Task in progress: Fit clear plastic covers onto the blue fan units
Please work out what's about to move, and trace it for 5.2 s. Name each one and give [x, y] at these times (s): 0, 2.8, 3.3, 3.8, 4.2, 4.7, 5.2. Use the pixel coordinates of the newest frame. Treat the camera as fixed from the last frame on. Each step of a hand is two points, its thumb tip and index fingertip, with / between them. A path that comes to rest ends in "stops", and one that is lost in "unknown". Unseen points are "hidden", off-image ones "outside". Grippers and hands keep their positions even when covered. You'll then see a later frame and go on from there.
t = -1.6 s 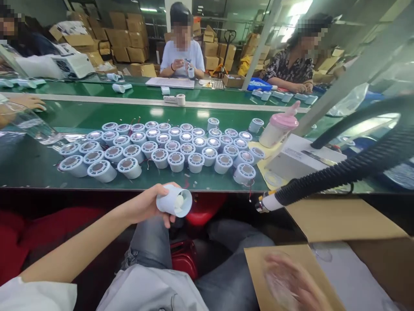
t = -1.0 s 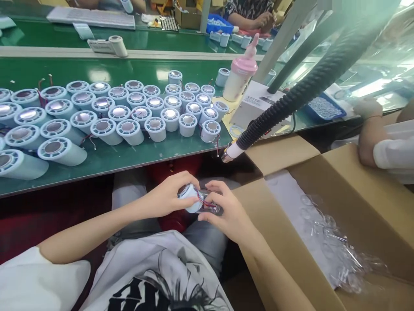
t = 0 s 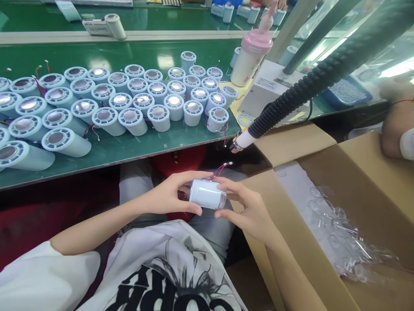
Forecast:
light blue fan unit: [65, 143] [97, 166] [179, 187] [195, 192] [194, 191] [195, 196] [196, 199]
clear plastic cover: hidden [211, 196] [202, 191] [201, 194] [199, 191] [199, 197] [200, 200]
left hand: [202, 214]/[213, 175] [81, 159]/[94, 154] [188, 190]/[189, 182] [193, 209]/[202, 177] [191, 206]/[200, 173] [189, 219]/[203, 177] [188, 221]/[204, 180]
right hand: [215, 213]/[217, 188] [210, 205]/[201, 193] [196, 198]/[195, 196] [209, 185]/[210, 194] [204, 208]/[203, 185] [206, 213]/[207, 185] [210, 196]/[208, 187]

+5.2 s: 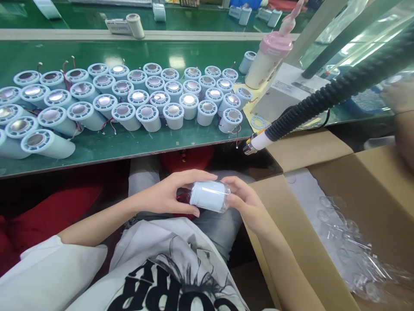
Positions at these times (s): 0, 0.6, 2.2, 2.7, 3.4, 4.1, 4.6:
light blue fan unit: [208, 196] [209, 201] hidden hidden [215, 181] [206, 190] [209, 195]
clear plastic cover: [213, 197] [214, 201] outside hidden hidden hidden hidden
clear plastic cover: hidden hidden hidden hidden [306, 216] [212, 192] [214, 196]
right hand: [223, 194]/[220, 185] [228, 194]/[222, 190] outside unknown

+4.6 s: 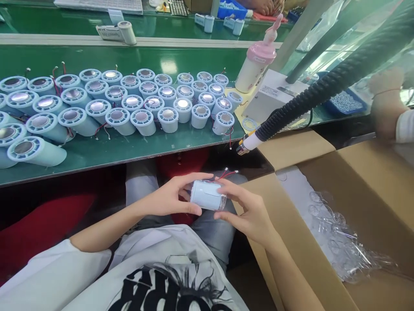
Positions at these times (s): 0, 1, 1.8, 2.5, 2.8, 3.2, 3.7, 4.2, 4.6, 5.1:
light blue fan unit: [206, 195] [209, 201] [211, 201] [216, 198] [194, 155] [169, 107] [139, 48] stops
clear plastic cover: [211, 196] [214, 202] [215, 202] [219, 199] [196, 155] [170, 107] [140, 50] stops
light blue fan unit: [143, 122] [143, 122] [143, 122] [143, 122] [141, 123] [138, 124] [135, 125] [159, 160] [184, 197] [192, 189]
clear plastic cover: hidden hidden hidden hidden hidden hidden hidden [241, 198] [207, 183] [215, 195]
left hand: [203, 212]/[212, 177] [199, 223]/[218, 185] [203, 219]/[217, 186] [206, 214]/[216, 178] unknown
right hand: [214, 214]/[215, 191] [224, 201]/[221, 191] [229, 181]/[208, 205] [218, 209]/[215, 188] [269, 179]/[263, 172] unknown

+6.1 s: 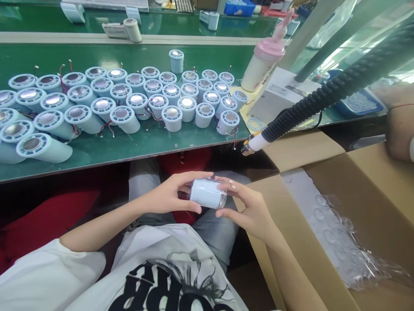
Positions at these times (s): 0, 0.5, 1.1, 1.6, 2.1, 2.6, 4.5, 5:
light blue fan unit: [206, 194] [207, 199] [207, 201] [206, 204] [205, 197] [225, 173] [235, 186] [213, 201]
clear plastic cover: [211, 194] [213, 199] [212, 202] [212, 204] [209, 199] [227, 175] hidden hidden
left hand: [202, 212]/[213, 175] [199, 219]/[215, 180] [197, 221]/[216, 185] [196, 224]/[215, 189] [200, 216]/[211, 179] [215, 185]/[231, 160] [230, 170]/[225, 183] [226, 185]/[220, 198]
right hand: [216, 213]/[218, 189] [219, 210]/[220, 187] [224, 190]/[218, 193] [222, 181]/[215, 220] [214, 215]/[212, 193] [224, 191]/[233, 172] [401, 243]/[391, 246] [232, 207]/[227, 187]

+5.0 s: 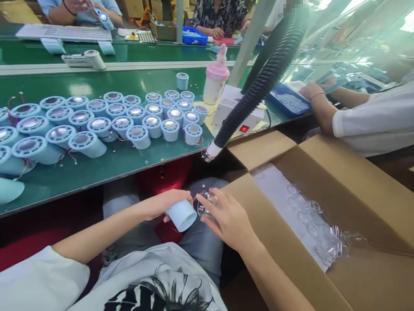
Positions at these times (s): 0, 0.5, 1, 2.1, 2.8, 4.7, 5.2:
light blue fan unit: [182, 213] [175, 205] [177, 207] [175, 215] [177, 217] [115, 82] [115, 82]
clear plastic cover: [206, 206] [184, 207] [182, 208] [181, 215] [182, 217] [116, 84] [116, 84]
light blue fan unit: [138, 137] [138, 137] [138, 137] [138, 137] [138, 137] [138, 137] [133, 144]
left hand: [194, 195]/[193, 209] [181, 224]/[186, 192] [178, 218]/[186, 190] [170, 240]/[184, 197] [169, 238]/[184, 201] [104, 103]/[95, 107] [149, 144]/[128, 136]
right hand: [205, 216]/[198, 197] [192, 199]/[191, 208] [188, 223]/[185, 205] [191, 206]/[191, 202] [194, 191]/[185, 229] unknown

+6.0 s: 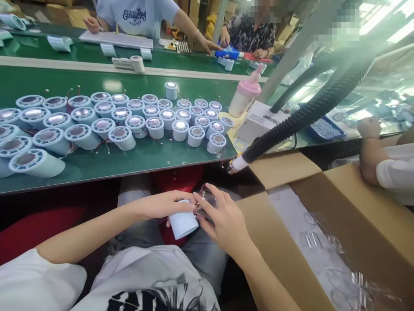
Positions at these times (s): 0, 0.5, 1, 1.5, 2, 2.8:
light blue fan unit: [183, 219] [196, 212] [198, 213] [200, 221] stops
clear plastic cover: [206, 204] [206, 215] [203, 215] [205, 222] [207, 223] [205, 226]
left hand: [198, 208]/[197, 213] [197, 234]/[205, 201] [196, 227]/[204, 198] [192, 245]/[209, 203] [190, 243]/[209, 203] [189, 244]/[209, 207]
right hand: [204, 212]/[195, 195] [212, 210]/[213, 223] [208, 231]/[207, 210] [210, 238]/[212, 212] [212, 233]/[212, 209] [217, 211]/[208, 218]

